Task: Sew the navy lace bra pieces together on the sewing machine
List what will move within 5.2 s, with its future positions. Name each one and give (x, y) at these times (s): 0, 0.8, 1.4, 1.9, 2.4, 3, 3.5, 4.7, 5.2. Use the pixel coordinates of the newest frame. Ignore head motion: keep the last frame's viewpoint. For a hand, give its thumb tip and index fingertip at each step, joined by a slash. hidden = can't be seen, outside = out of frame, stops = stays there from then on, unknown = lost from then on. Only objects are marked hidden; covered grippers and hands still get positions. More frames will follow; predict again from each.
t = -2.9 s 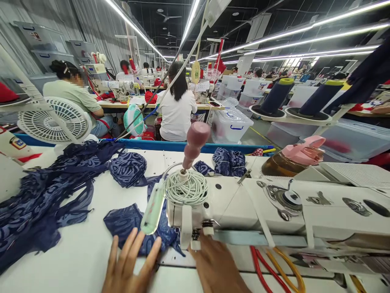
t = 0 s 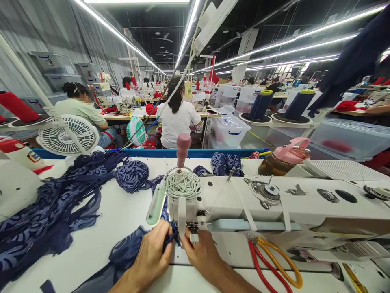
navy lace bra piece: (134, 244) (131, 243) (132, 240) (132, 238) (134, 237) (129, 240) (129, 242) (127, 239) (128, 234)
left hand: (173, 236)/(174, 237) (171, 232)/(176, 237) (168, 237)/(177, 239) (171, 239)/(182, 238) (171, 231)/(176, 235) (172, 232)/(178, 237) (173, 231)/(176, 236) stops
right hand: (185, 233)/(179, 233) (183, 255)/(178, 240) (182, 253)/(177, 244) (185, 251)/(177, 245) (183, 253)/(177, 237) (185, 249)/(176, 238) (183, 251)/(173, 242) (188, 249)/(177, 242) (189, 248)/(177, 241)

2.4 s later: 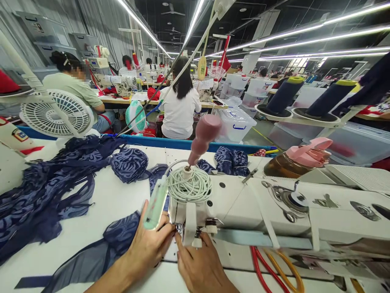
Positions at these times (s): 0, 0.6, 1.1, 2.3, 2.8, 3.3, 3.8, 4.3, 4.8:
left hand: (169, 228)/(174, 232) (170, 229)/(176, 235) (171, 227)/(173, 233) (169, 230)/(172, 234) (170, 226)/(171, 232) (170, 224)/(171, 228) (169, 228)/(173, 234) (165, 230)/(174, 237) (162, 236)/(175, 236)
right hand: (180, 251)/(174, 234) (183, 248)/(174, 236) (181, 250)/(171, 240) (187, 248)/(174, 240) (187, 247)/(175, 239) stops

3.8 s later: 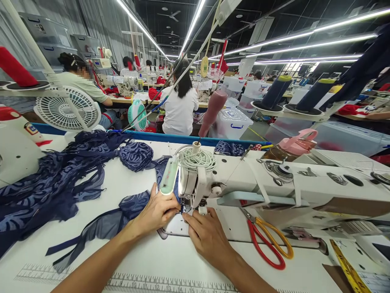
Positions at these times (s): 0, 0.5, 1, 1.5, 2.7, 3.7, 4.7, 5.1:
navy lace bra piece: (135, 206) (136, 206) (137, 204) (139, 201) (140, 197) (140, 196) (138, 199) (137, 200)
left hand: (176, 207)/(180, 213) (173, 209)/(182, 215) (170, 214)/(183, 213) (169, 212)/(183, 211) (173, 203)/(182, 208) (171, 206)/(182, 212) (176, 202)/(178, 208) (177, 204)/(176, 208)
right hand: (194, 221)/(183, 216) (194, 220)/(183, 213) (193, 220)/(182, 208) (196, 217)/(185, 205) (196, 219)/(184, 208) (201, 217)/(191, 223) (198, 216)/(188, 217) (194, 219)/(184, 212)

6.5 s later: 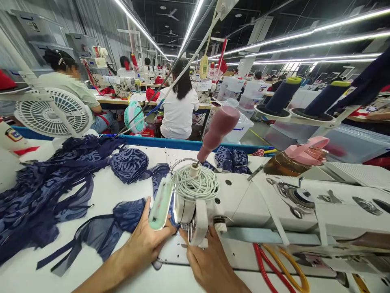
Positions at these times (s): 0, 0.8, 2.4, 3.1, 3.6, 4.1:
navy lace bra piece: (130, 215) (132, 210) (127, 251) (130, 260) (116, 273) outside
left hand: (161, 231)/(176, 234) (167, 223)/(174, 225) (147, 244)/(142, 254) (156, 290)/(156, 281) (149, 285)/(152, 275) outside
right hand: (194, 243)/(179, 226) (203, 237)/(194, 230) (191, 252)/(181, 248) (162, 273)/(163, 278) (251, 275)/(242, 258) unknown

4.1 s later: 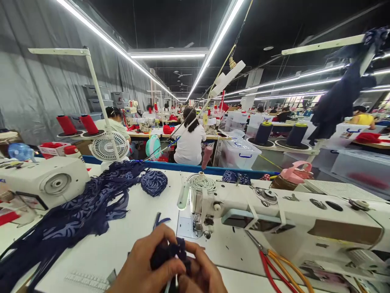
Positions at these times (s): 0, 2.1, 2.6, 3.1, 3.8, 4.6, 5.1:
navy lace bra piece: (168, 262) hidden (181, 279) (181, 284) (176, 284) (176, 283) (178, 291)

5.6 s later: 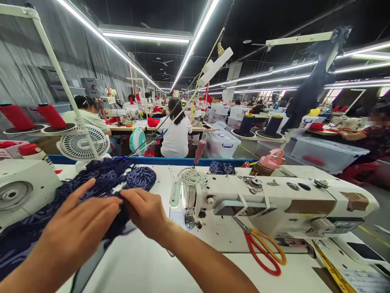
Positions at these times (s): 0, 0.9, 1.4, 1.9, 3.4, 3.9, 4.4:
navy lace bra piece: (116, 220) (148, 224) (154, 211) (158, 205) stops
left hand: (118, 225)/(124, 214) (168, 254)/(175, 256) (179, 235)/(183, 235) (178, 228)/(189, 228) (177, 233)/(188, 226) stops

